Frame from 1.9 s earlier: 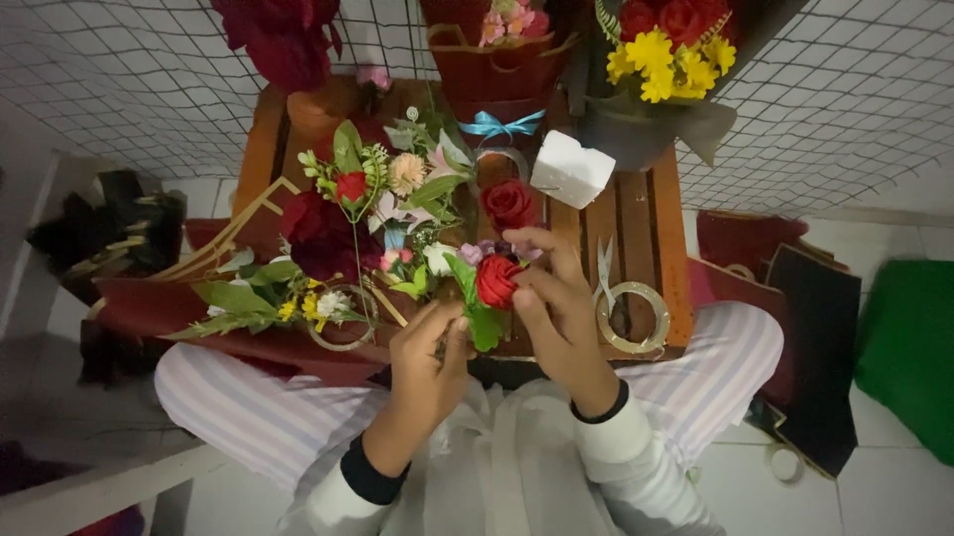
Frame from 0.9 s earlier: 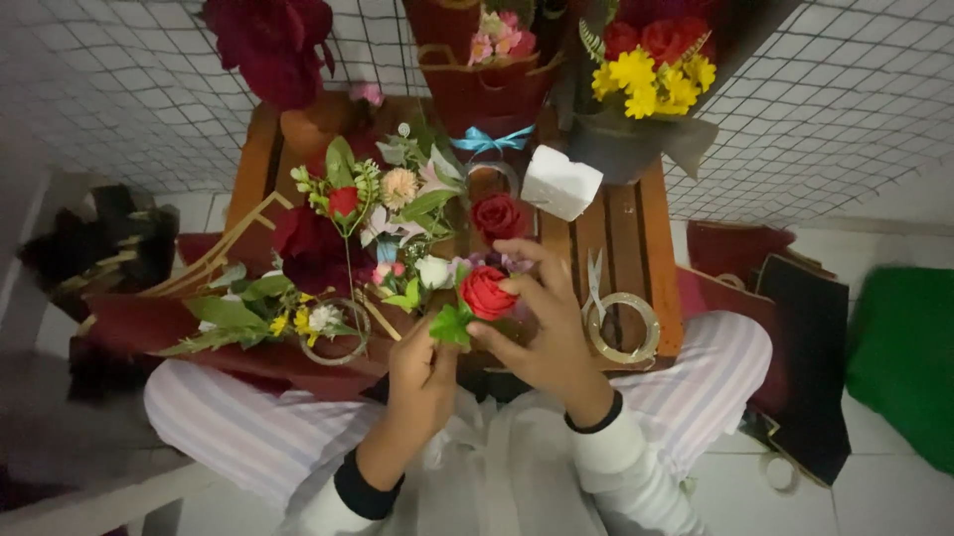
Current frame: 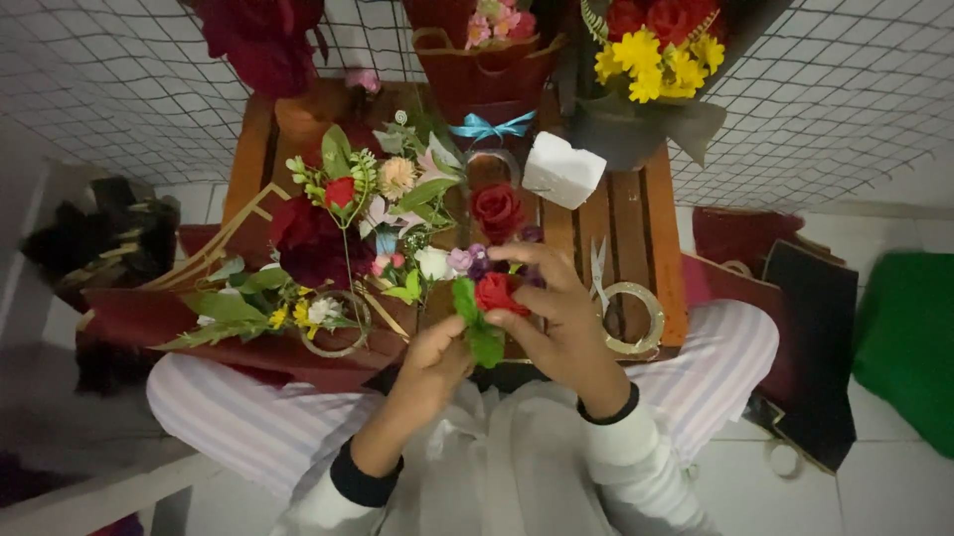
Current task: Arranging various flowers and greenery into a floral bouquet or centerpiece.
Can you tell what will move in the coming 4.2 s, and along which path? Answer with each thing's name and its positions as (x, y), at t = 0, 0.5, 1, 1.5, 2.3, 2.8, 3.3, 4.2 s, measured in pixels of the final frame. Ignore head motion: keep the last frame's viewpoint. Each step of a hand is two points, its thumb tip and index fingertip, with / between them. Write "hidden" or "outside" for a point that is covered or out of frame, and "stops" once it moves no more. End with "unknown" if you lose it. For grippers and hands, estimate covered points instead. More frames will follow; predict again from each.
red artificial rose with green leaves: (490, 301) (482, 302) (483, 303) (482, 310) (472, 329) (474, 336) (477, 334) (469, 308)
left hand: (475, 338)/(467, 339) (456, 343)/(479, 325) (460, 328)/(474, 327) (457, 328)/(468, 350) (455, 353)/(478, 339) (458, 359)/(480, 347) stops
right hand: (480, 311)/(508, 325) (469, 332)/(488, 313) (486, 300)/(487, 322) (478, 330)/(498, 319) (507, 359)/(505, 310) (492, 379)/(486, 337) (499, 372)/(483, 326) (487, 312)/(495, 318)

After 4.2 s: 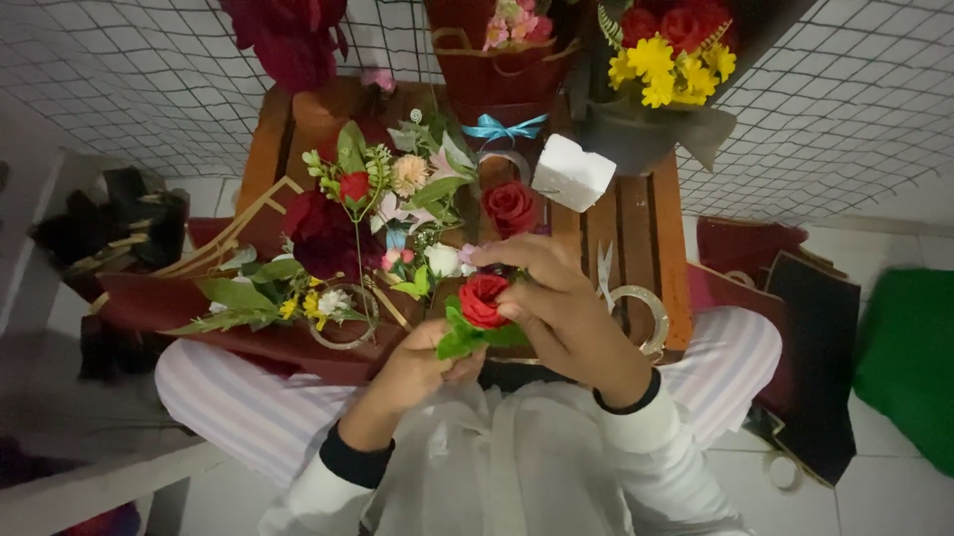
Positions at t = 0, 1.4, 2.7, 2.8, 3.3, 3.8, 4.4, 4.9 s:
red artificial rose with green leaves: (479, 308) (489, 290) (494, 290) (492, 289) (489, 290) (489, 290) (490, 287) (480, 284)
left hand: (464, 361)/(474, 350) (465, 321)/(484, 302) (469, 320)/(473, 333) (469, 320)/(475, 332) (467, 319)/(472, 332) (466, 318)/(472, 333) (463, 326)/(471, 329) (455, 327)/(461, 332)
right hand: (498, 311)/(505, 318) (500, 307)/(498, 289) (486, 300)/(507, 297) (498, 288)/(514, 298) (517, 272)/(515, 294) (493, 297)/(509, 286) (483, 314)/(501, 287) (481, 299)/(487, 287)

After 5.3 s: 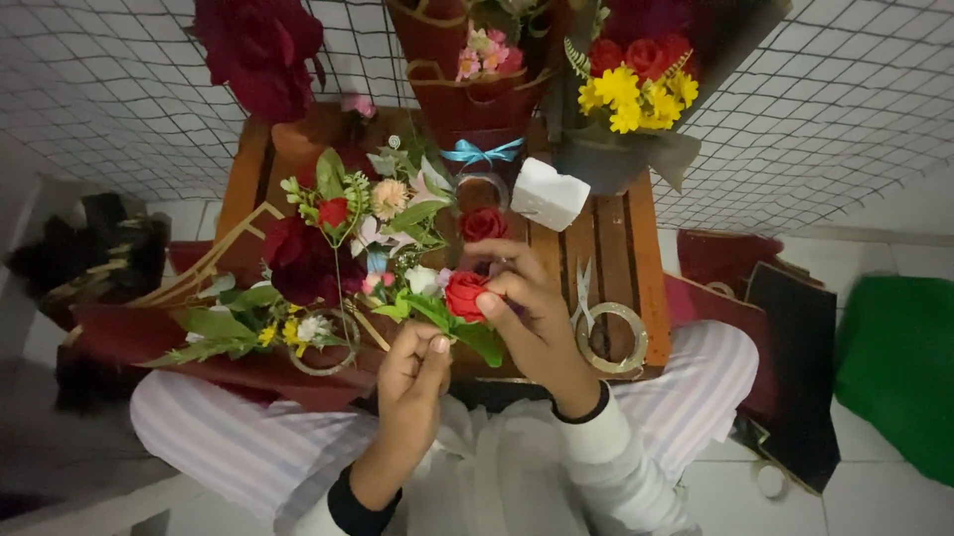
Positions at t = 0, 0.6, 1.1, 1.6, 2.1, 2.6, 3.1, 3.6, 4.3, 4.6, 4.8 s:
right hand: (480, 302)/(473, 306) (476, 325)/(480, 297) (469, 323)/(482, 302) (479, 302)/(483, 311) (487, 304)/(498, 271) (473, 311)/(484, 305) (531, 271)/(525, 277) (453, 345)/(469, 270) (496, 304)/(497, 322) (512, 301)/(492, 317) (498, 316)/(488, 304)

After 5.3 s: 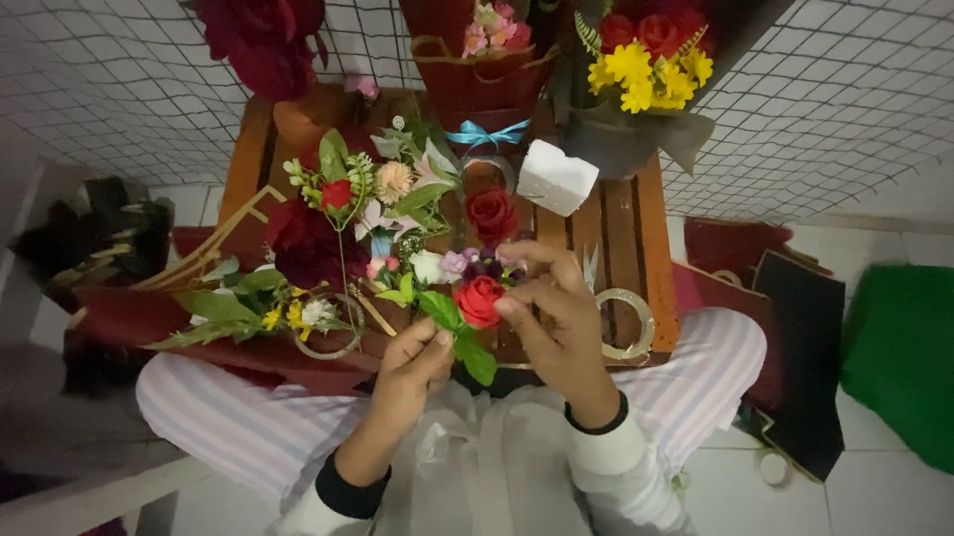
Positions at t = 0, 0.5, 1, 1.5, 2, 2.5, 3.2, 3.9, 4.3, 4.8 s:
left hand: (447, 330)/(448, 355) (443, 333)/(457, 336) (444, 336)/(456, 349) (445, 337)/(454, 334) (454, 332)/(460, 337) (461, 345)/(459, 351) (451, 322)/(466, 338) (434, 318)/(454, 309) stops
right hand: (495, 297)/(498, 316) (501, 312)/(496, 279) (462, 337)/(493, 303) (487, 308)/(484, 305) (460, 318)/(480, 300) (502, 294)/(478, 304) (498, 289)/(494, 321) (471, 298)/(482, 314) (508, 282)/(495, 312) (483, 294)/(493, 311)

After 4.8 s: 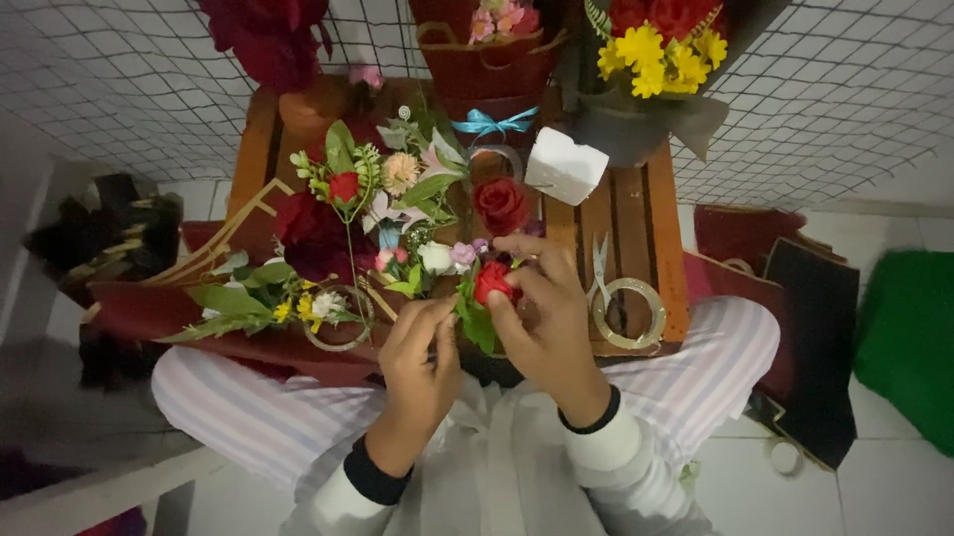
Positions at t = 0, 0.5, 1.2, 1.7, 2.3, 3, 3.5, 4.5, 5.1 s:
left hand: (443, 312)/(461, 297) (442, 305)/(458, 298) (440, 306)/(456, 298) (444, 311)/(465, 296) (445, 311)/(466, 300) (442, 311)/(463, 314) (449, 320)/(455, 308) (450, 333)/(456, 309) (451, 331)/(455, 310)
right hand: (489, 285)/(499, 302) (499, 284)/(498, 300) (499, 283)/(494, 296) (478, 298)/(501, 292) (507, 272)/(506, 304) (501, 285)/(496, 282) (491, 308)/(491, 276) (477, 305)/(502, 297) (480, 307)/(494, 291)

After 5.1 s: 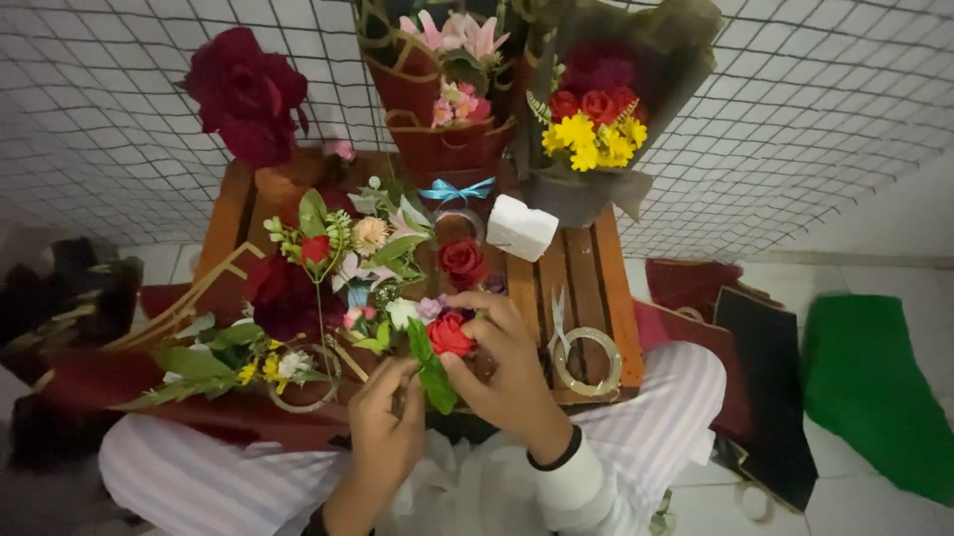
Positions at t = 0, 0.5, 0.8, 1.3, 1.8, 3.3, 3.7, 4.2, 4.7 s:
left hand: (419, 386)/(423, 365) (419, 386)/(425, 363) (429, 383)/(436, 362) (426, 384)/(433, 363) (423, 382)/(430, 360) (420, 382)/(428, 362) (418, 383)/(425, 360) (418, 387)/(422, 375) (424, 384)/(437, 391)
right hand: (446, 360)/(457, 345) (457, 340)/(458, 350) (459, 338)/(467, 352) (450, 348)/(464, 354) (463, 341)/(472, 356) (472, 363)/(474, 359) (467, 365)/(468, 353) (466, 356)/(464, 356) (469, 355)/(466, 367)

